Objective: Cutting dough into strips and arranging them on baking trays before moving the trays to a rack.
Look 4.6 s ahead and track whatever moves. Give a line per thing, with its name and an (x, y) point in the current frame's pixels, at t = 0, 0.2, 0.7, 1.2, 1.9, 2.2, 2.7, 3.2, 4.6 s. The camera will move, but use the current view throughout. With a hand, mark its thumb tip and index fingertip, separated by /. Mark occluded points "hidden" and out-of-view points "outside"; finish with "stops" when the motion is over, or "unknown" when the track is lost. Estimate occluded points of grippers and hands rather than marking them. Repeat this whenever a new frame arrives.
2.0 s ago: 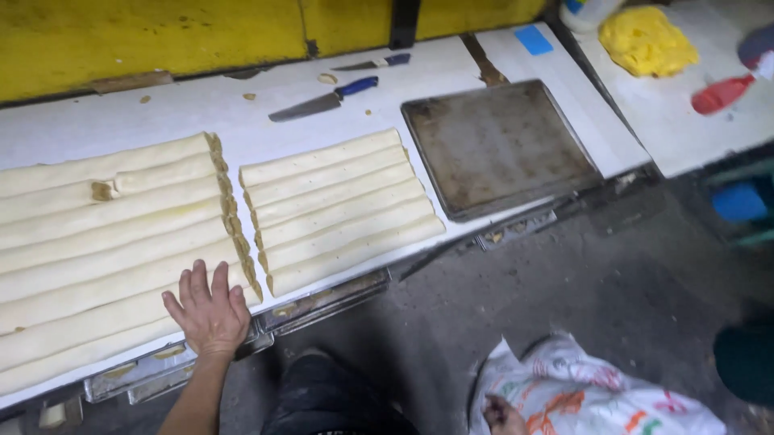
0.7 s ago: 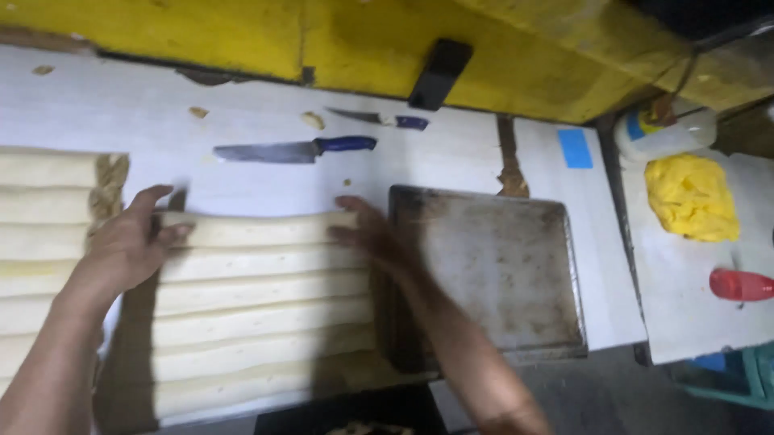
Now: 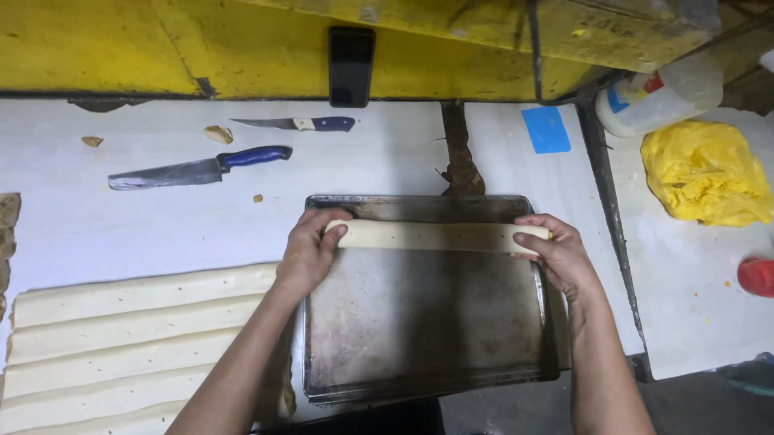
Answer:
filled dough roll: (145, 294) (145, 294) (145, 294) (145, 294) (164, 295) (384, 307) (431, 281) (420, 281) (420, 281)
filled dough roll: (139, 327) (139, 327) (139, 327) (139, 327) (139, 327) (139, 327) (139, 327) (139, 327) (442, 351)
left hand: (341, 226)/(348, 215) (343, 218)/(346, 209) (332, 229)/(333, 205) (48, 307)/(42, 282) (53, 311)/(72, 283) (271, 324)/(286, 297) (342, 287)/(336, 265) (46, 339)/(29, 305) (346, 357)/(352, 337)
right hand: (513, 238)/(519, 221) (509, 226)/(514, 211) (510, 223)/(514, 211) (263, 287)/(259, 255) (237, 285)/(245, 261) (465, 296)/(475, 267) (506, 273)/(514, 253) (309, 318)/(305, 291) (519, 345)/(524, 323)

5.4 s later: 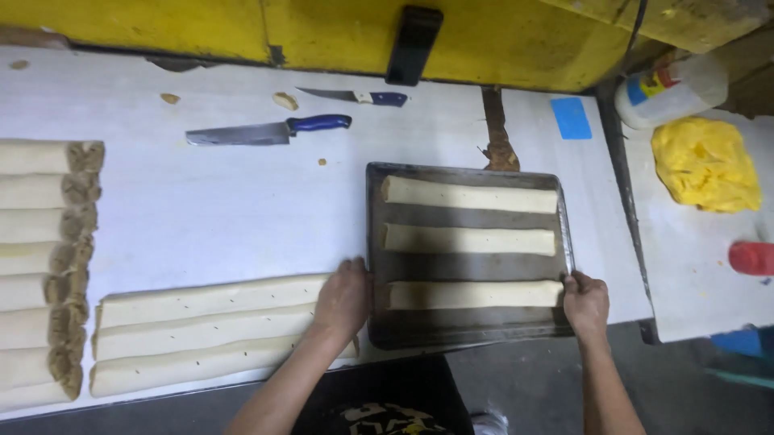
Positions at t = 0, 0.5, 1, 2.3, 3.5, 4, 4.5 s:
filled dough roll: (470, 196) (480, 193) (339, 233) outside (126, 296) (116, 269) (105, 245)
filled dough roll: (469, 239) (487, 234) (363, 306) outside (155, 307) (144, 287) (133, 263)
filled dough roll: (474, 295) (503, 294) (396, 387) outside (182, 320) (166, 301) (166, 281)
metal baking tray: (469, 254) (481, 254) (372, 300) outside (149, 305) (137, 289) (138, 269)
left hand: (367, 279)/(362, 270) (392, 276)/(394, 277) outside/(253, 421) outside (181, 350)/(185, 344) (168, 312)/(174, 309) (123, 362)/(126, 354)
right hand: (573, 275)/(574, 272) (578, 246)/(580, 261) (491, 243)/(490, 227) (186, 396)/(192, 383) (175, 364)/(195, 347) (210, 297)/(211, 299) (196, 278)/(200, 282)

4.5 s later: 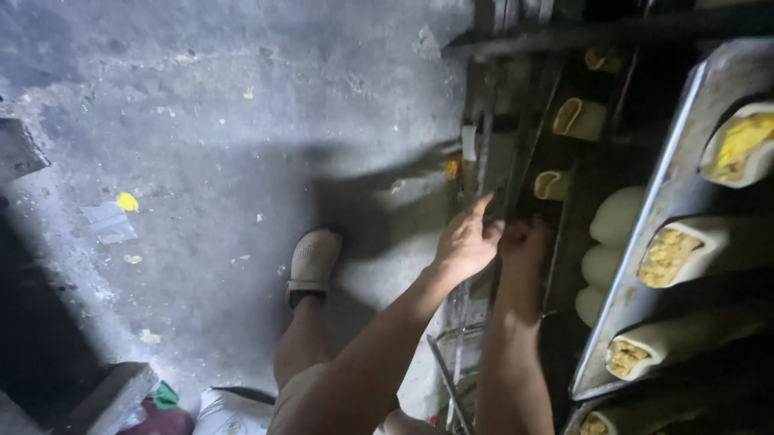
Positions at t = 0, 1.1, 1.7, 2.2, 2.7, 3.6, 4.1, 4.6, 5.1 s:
filled dough roll: (555, 185) (602, 48) (602, 39) hidden hidden hidden hidden hidden hidden
metal baking tray: (574, 133) (601, 6) (601, 23) hidden hidden hidden hidden hidden hidden
left hand: (502, 215)/(491, 188) (479, 193)/(474, 166) (455, 185)/(452, 170) (328, 371)/(325, 320) unknown
right hand: (535, 210)/(532, 220) (581, 95)/(588, 94) (517, 153)/(530, 148) outside outside outside outside outside outside

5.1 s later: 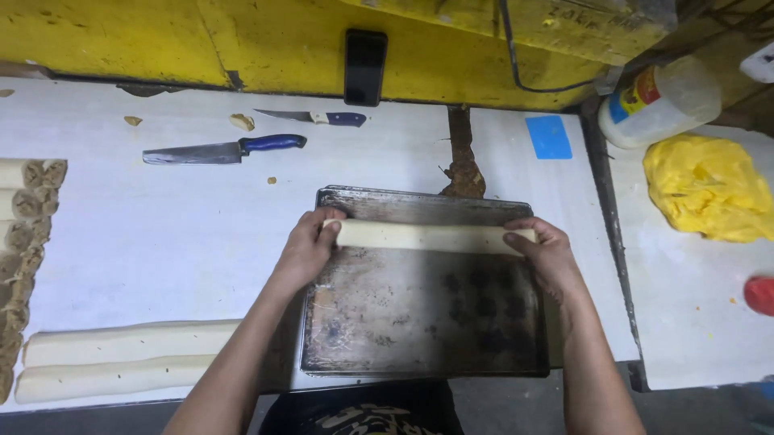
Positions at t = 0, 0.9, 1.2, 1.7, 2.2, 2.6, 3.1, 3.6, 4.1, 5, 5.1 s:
filled dough roll: (145, 342) (145, 342) (145, 342) (146, 346) (399, 302) (431, 277) (423, 276) (423, 276) (423, 276) (432, 277) (423, 277)
filled dough roll: (140, 377) (140, 377) (140, 377) (140, 377) (140, 377) (140, 377) (140, 377) (136, 379) (329, 348) (430, 333) (422, 333)
left hand: (337, 224)/(344, 220) (154, 280)/(154, 265) (67, 351)/(69, 322) (32, 347)/(46, 314) (300, 305)/(309, 288) (343, 264)/(342, 253) (89, 370)/(89, 338) (34, 393)/(43, 365) (222, 362)/(244, 341) (307, 325)/(307, 312) (309, 328)/(310, 322)
right hand: (504, 237)/(507, 222) (463, 256)/(466, 228) (247, 358)/(226, 320) (227, 341)/(242, 305) (478, 308)/(482, 283) (504, 281)/(507, 262) (330, 361)/(323, 336) (245, 390)/(251, 352) (433, 355)/(429, 336) (532, 287)/(547, 288) (528, 285)/(541, 288)

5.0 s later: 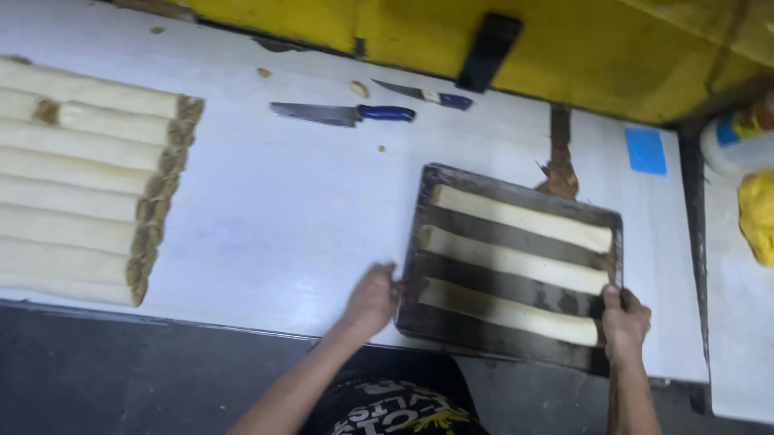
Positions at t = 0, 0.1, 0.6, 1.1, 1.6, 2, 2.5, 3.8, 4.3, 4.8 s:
filled dough roll: (522, 219) (514, 216) (403, 197) (335, 174) (322, 168) stops
filled dough roll: (516, 261) (506, 259) (390, 242) (319, 218) (303, 211) stops
filled dough roll: (510, 312) (502, 310) (381, 294) (309, 269) (299, 265) stops
stack of stained baking trays: (510, 268) (506, 268) (394, 253) (331, 233) (303, 218) stops
small knife with blue and white handle: (426, 94) (426, 94) (426, 94) (426, 94) (426, 94) (426, 94) (423, 106) outside (26, 48) (33, 91)
left hand: (395, 284)/(394, 273) (395, 288)/(395, 282) (264, 274)/(266, 256) (177, 243)/(186, 235) (131, 256)/(144, 221) (47, 196)/(29, 155) (61, 192)/(42, 157) outside outside outside
right hand: (612, 286)/(623, 291) (609, 284)/(616, 290) (496, 273)/(508, 273) (425, 267)/(441, 250) (360, 192)/(371, 187) (415, 134)/(418, 128) (423, 123)/(432, 105) outside outside outside

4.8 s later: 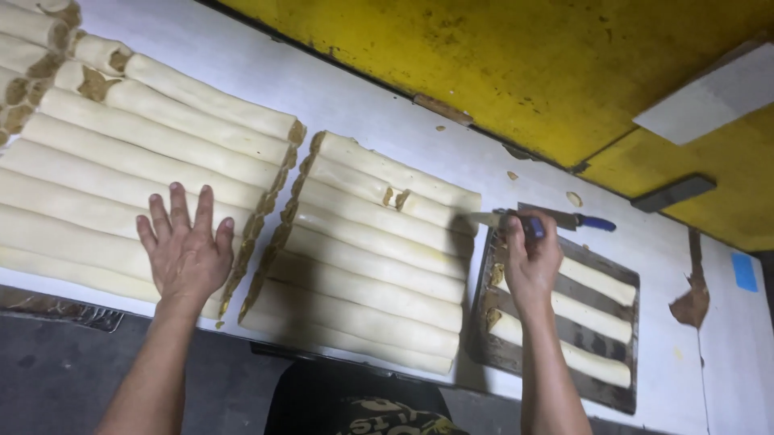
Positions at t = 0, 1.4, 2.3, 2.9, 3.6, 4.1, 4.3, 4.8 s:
small knife with blue and white handle: (501, 221) (359, 192) (504, 243) (433, 252) (349, 218) (388, 259) (436, 276) (504, 309)
left hand: (229, 218)/(205, 187) (225, 217)/(199, 184) (227, 219)/(203, 184) (230, 216)/(205, 186) (222, 218)/(200, 186) (224, 219)/(201, 183) (230, 222)/(206, 179) (282, 281)/(254, 251)
right hand: (515, 220)/(522, 214) (367, 185)/(371, 176) (521, 242)/(527, 237) (437, 251)/(442, 239) (346, 219)/(351, 208) (391, 263)/(400, 251) (438, 280)/(449, 267) (527, 323)/(534, 311)

